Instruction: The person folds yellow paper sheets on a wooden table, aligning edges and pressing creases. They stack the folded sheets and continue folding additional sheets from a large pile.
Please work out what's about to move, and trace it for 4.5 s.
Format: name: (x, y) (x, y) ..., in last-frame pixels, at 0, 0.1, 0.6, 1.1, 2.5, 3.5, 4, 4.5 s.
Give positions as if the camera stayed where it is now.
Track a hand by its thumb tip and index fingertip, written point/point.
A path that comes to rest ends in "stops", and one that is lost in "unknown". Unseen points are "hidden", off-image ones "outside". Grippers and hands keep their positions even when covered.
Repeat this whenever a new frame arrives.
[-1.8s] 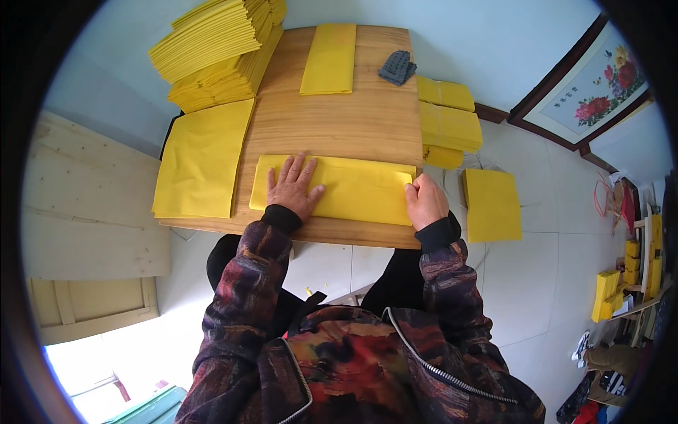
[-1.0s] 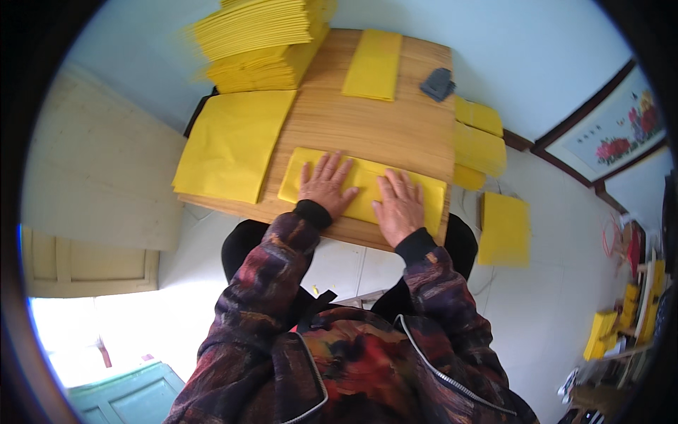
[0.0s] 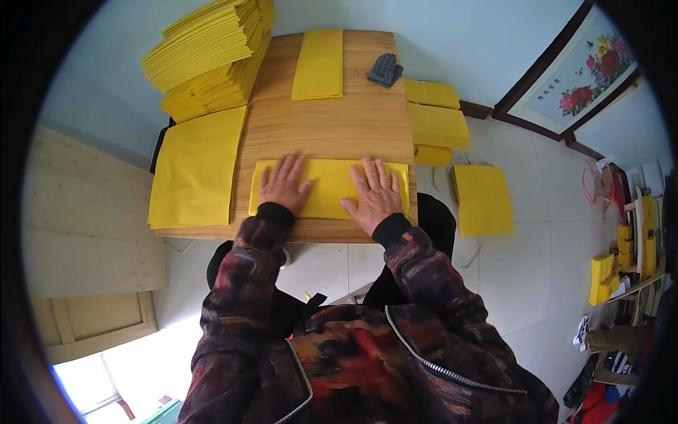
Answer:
folded yellow paper: (329, 189) (332, 189) (335, 187) (332, 188) (339, 205) (344, 210) (323, 221) (322, 193)
left hand: (311, 184)/(304, 158) (296, 182)/(286, 157) (294, 181)/(285, 155) (297, 181)/(286, 156) (276, 225)/(262, 211) (324, 252)/(335, 244) (328, 238)/(328, 229) (324, 220)/(324, 210)
right hand: (346, 202)/(357, 167) (363, 197)/(380, 164) (287, 193)/(293, 168) (361, 199)/(376, 163) (366, 254)/(370, 247) (390, 190)/(395, 172) (359, 237)/(371, 234) (352, 223)/(355, 219)

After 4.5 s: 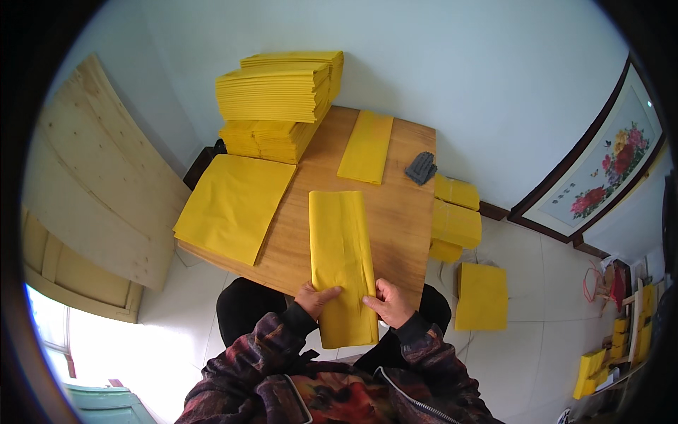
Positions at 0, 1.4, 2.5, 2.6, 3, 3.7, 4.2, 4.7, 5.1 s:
folded yellow paper: (342, 265) (372, 273) (372, 156) (369, 146) stops
left hand: (338, 289)/(340, 279) (327, 273)/(319, 268) (353, 169)/(356, 163) (350, 157)/(353, 153) (347, 154)/(348, 151) (348, 158)/(348, 154) (348, 152)/(344, 142) (366, 165)/(364, 151) (360, 150)/(355, 130)
right hand: (362, 298)/(365, 294) (363, 327)/(370, 322) (384, 177)/(383, 177) (381, 165)/(380, 165) (375, 159)/(375, 159) (378, 162)/(381, 161) (379, 165)/(383, 161) (371, 167)/(375, 153) (386, 172)/(393, 160)

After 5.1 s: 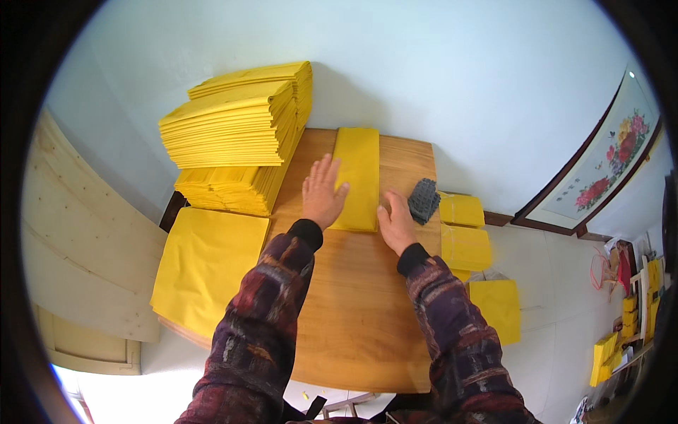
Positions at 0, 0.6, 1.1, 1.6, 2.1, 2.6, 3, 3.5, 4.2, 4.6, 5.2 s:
left hand: (345, 186)/(335, 160) (322, 192)/(322, 191) (328, 193)/(326, 190) (330, 193)/(330, 188) (325, 196)/(323, 186) (364, 208)/(356, 187) (373, 216)/(361, 191) (239, 365)/(239, 360) (214, 359)/(214, 356) (215, 358)/(215, 356) (206, 343)/(196, 335)
right hand: (380, 208)/(386, 191) (375, 198)/(381, 195) (375, 196)/(384, 192) (376, 195)/(383, 190) (375, 197)/(383, 193) (379, 196)/(385, 192) (397, 235)/(398, 228) (317, 323)/(316, 315) (394, 225)/(398, 219) (429, 211)/(432, 208) (336, 269)/(329, 248)

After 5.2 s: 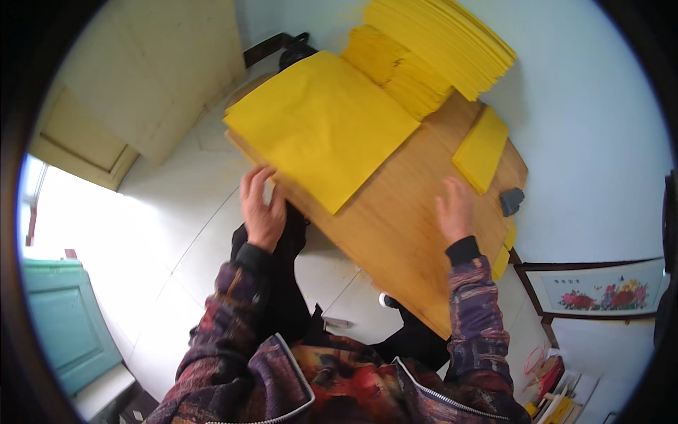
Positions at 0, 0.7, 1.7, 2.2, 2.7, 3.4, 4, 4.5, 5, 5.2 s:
left hand: (275, 186)/(272, 171) (285, 171)/(291, 158) (318, 170)/(318, 163) (316, 163)/(316, 161) (315, 161)/(316, 160) (316, 162)/(315, 162) (316, 162)/(314, 165) (318, 165)/(318, 164) (320, 177)/(319, 170) (320, 178)/(318, 171)
right hand: (437, 199)/(446, 181) (340, 188)/(344, 183) (352, 180)/(353, 181) (348, 179)/(356, 161) (352, 186)/(357, 180) (361, 182)/(363, 177) (360, 195)/(364, 191) (359, 193)/(365, 192) (360, 187)/(365, 185) (363, 178)/(365, 180)

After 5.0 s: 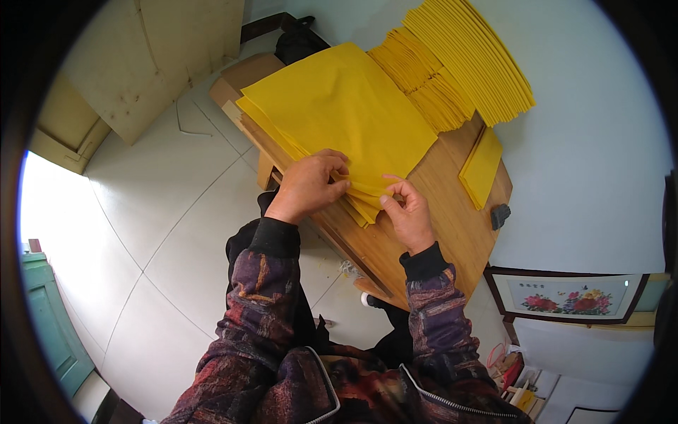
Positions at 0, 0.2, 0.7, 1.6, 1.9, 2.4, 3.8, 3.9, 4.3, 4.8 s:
large unfolded yellow paper sheets: (339, 117) (338, 117) (343, 116) (343, 113) (339, 111) (353, 121) (347, 118) stops
left hand: (342, 184)/(340, 175) (343, 186)/(339, 177) (343, 173)/(340, 164) (354, 169)/(350, 163) (356, 173)/(354, 169) (336, 163)/(330, 163) (337, 166)/(328, 171) (340, 161)/(332, 168) (340, 165)/(334, 170) (341, 167)/(337, 167)
right hand: (381, 198)/(386, 196) (387, 190)/(387, 191) (399, 191)/(396, 183) (390, 236)/(392, 229) (393, 239)/(395, 234) (386, 236)/(391, 223) (385, 233)/(390, 221) (370, 233)/(373, 219) (374, 217)/(377, 213) (383, 202)/(381, 205)

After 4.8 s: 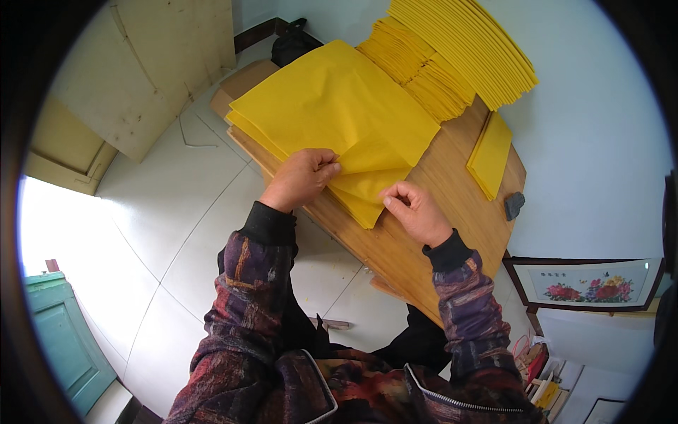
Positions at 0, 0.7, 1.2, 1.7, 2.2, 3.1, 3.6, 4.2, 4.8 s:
right hand: (384, 200)/(383, 204) (369, 218)/(375, 216) (375, 201)/(381, 206) (380, 209)/(388, 194) (389, 186)/(395, 184) (373, 213)/(379, 215) (376, 206)/(381, 213) (389, 170)/(392, 171) (375, 212)/(378, 212)

